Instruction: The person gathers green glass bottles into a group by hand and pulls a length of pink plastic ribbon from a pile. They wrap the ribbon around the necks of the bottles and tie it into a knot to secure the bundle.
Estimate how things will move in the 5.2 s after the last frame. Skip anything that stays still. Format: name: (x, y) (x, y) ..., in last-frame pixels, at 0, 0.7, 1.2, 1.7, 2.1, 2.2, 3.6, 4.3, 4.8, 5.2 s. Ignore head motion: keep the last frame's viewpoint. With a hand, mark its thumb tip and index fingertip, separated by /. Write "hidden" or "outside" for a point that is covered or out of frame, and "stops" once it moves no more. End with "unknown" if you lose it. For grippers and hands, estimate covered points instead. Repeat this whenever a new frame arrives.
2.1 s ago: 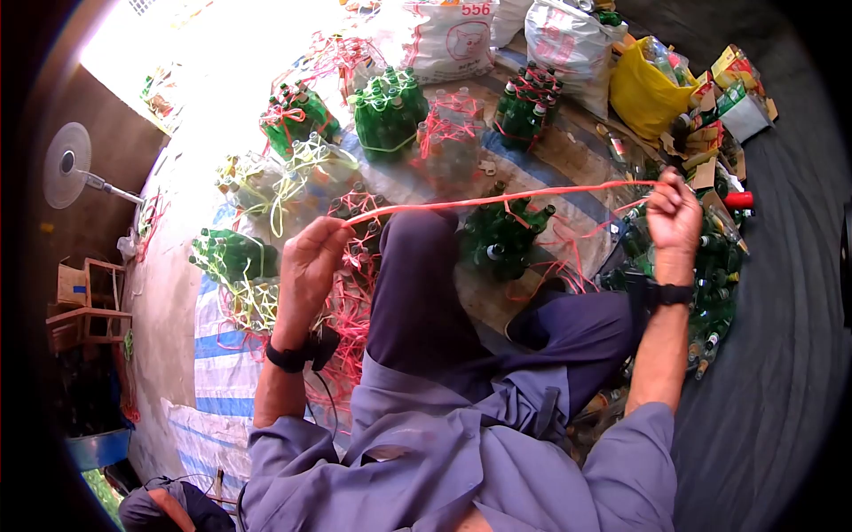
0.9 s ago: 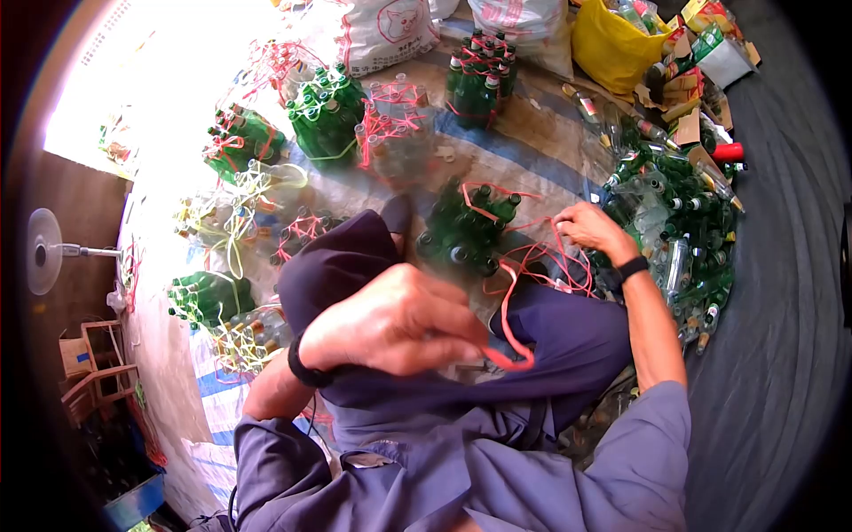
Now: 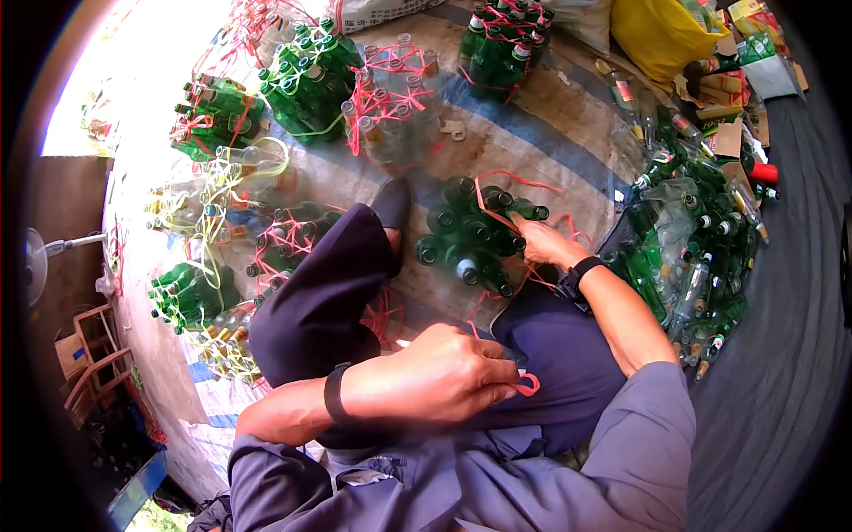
long pink plastic ribbon: (527, 274) (532, 283) (567, 288) (540, 330) (541, 312) (549, 310) (554, 345) (599, 407) (683, 476) (619, 463)
left hand: (508, 391)/(509, 382) (507, 356)/(509, 344) (500, 329)/(500, 319) (513, 305)/(504, 295) (440, 240)/(471, 254) (438, 236)/(470, 252) (523, 316)/(516, 314) (580, 364)/(599, 366) (673, 520)/(702, 471) (639, 495)/(642, 462)
right hand: (526, 238)/(511, 213) (536, 243)/(533, 242) (661, 193)/(649, 193) (579, 225)/(554, 225) (456, 392)/(456, 354) (439, 399)/(438, 362) (398, 433)/(386, 392) (738, 246)/(678, 284) (829, 305)/(802, 316) (656, 312)/(676, 286)

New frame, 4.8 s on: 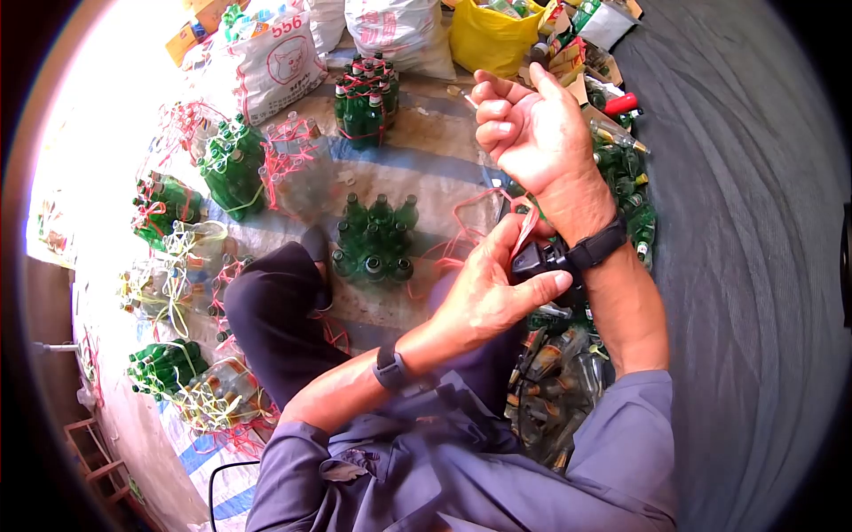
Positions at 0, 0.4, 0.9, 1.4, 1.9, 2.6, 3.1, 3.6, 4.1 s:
long pink plastic ribbon: (524, 229) (472, 261) (469, 278) (363, 227) (360, 162) (334, 237) (341, 256) (342, 260) (341, 264)
left hand: (570, 280)/(558, 228) (520, 286)/(507, 264) (504, 312)/(502, 291) (287, 204)/(297, 226) (228, 135)/(238, 129) (328, 248)/(328, 248) (345, 295)/(349, 289) (346, 302)/(350, 302) (353, 323)/(352, 322)
right hand: (538, 62)/(483, 75) (410, 145)/(422, 133) (395, 197)/(404, 205) (431, 244)/(427, 263) (466, 205)/(467, 220) (434, 232)/(432, 239) (421, 251)/(426, 264) (408, 304)/(408, 299) (366, 325)/(369, 327)

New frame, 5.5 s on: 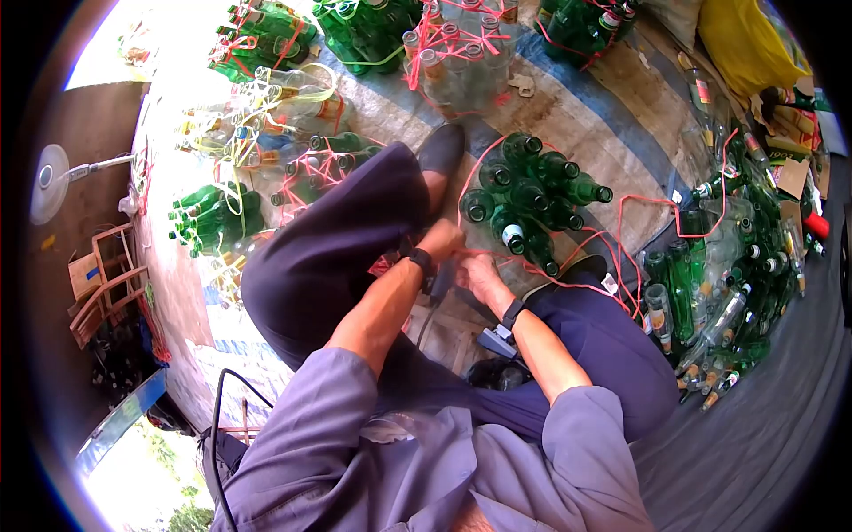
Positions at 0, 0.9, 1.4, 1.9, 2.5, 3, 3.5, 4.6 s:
long pink plastic ribbon: (462, 197) (464, 195) (463, 195) (462, 194) (464, 192) (465, 187) (471, 182) (473, 182)
left hand: (451, 246)/(453, 246) (453, 238)/(455, 235) (463, 237)/(464, 238) (453, 243)/(459, 238) (456, 241)/(454, 238) (451, 234)/(452, 225) (459, 193)/(464, 191) (454, 207)/(458, 209)
right hand: (458, 252)/(454, 255) (477, 244)/(473, 241) (478, 235)/(474, 232) (482, 249)/(481, 250) (473, 241)/(468, 232) (464, 232)/(459, 236) (482, 236)/(477, 236) (472, 242)/(468, 248)

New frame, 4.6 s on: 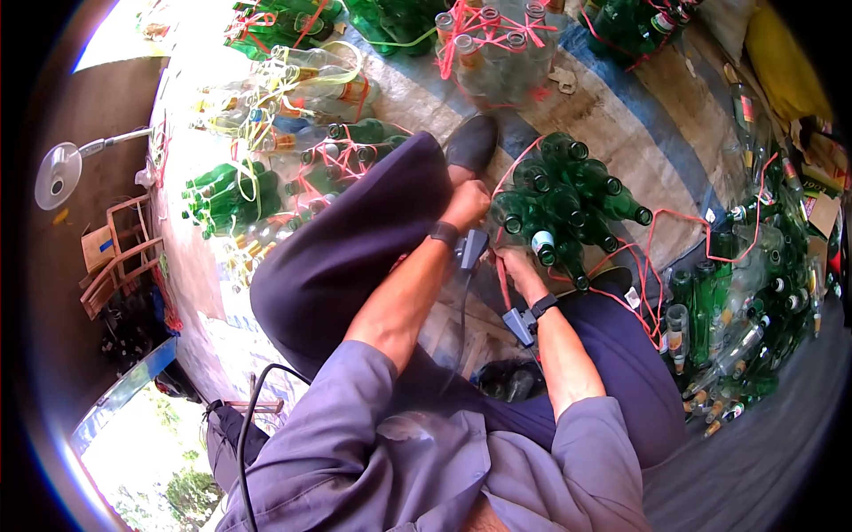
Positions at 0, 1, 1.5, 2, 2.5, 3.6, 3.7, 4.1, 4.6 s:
long pink plastic ribbon: (503, 180) (498, 183) (499, 179) (505, 175) (509, 171) (525, 152) (524, 154) (517, 158) (511, 168)
left hand: (481, 204)/(485, 206) (481, 200)/(485, 201) (482, 184)/(488, 183) (488, 168)/(494, 170) (482, 169)/(487, 169) (506, 167)/(511, 165) (505, 168)/(510, 165) (494, 180)/(493, 175) (477, 203)/(475, 201)
right hand: (497, 243)/(492, 249) (494, 226)/(488, 232) (489, 219)/(485, 218) (496, 224)/(499, 229) (506, 230)/(508, 236) (506, 225)/(498, 229) (507, 224)/(497, 228) (511, 220)/(495, 225) (509, 216)/(514, 224)

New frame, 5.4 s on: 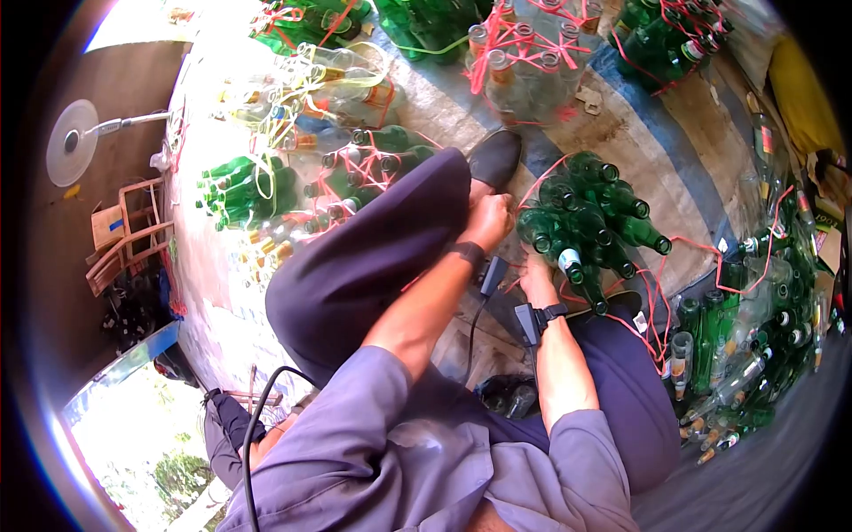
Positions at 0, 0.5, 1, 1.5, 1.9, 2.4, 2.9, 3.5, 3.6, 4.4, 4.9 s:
left hand: (513, 206)/(509, 208) (509, 208)/(512, 206) (509, 216)/(513, 213) (509, 219)/(514, 219) (511, 218)/(513, 217) (510, 220)/(513, 219) (507, 218)/(510, 217) (508, 220)/(506, 219) stops
right hand: (524, 238)/(525, 245) (518, 241)/(515, 247) (498, 239)/(491, 242) (493, 243)/(485, 242) (510, 244)/(505, 248) (508, 235)/(506, 232) (505, 234)/(506, 234) (511, 231)/(509, 233) stops

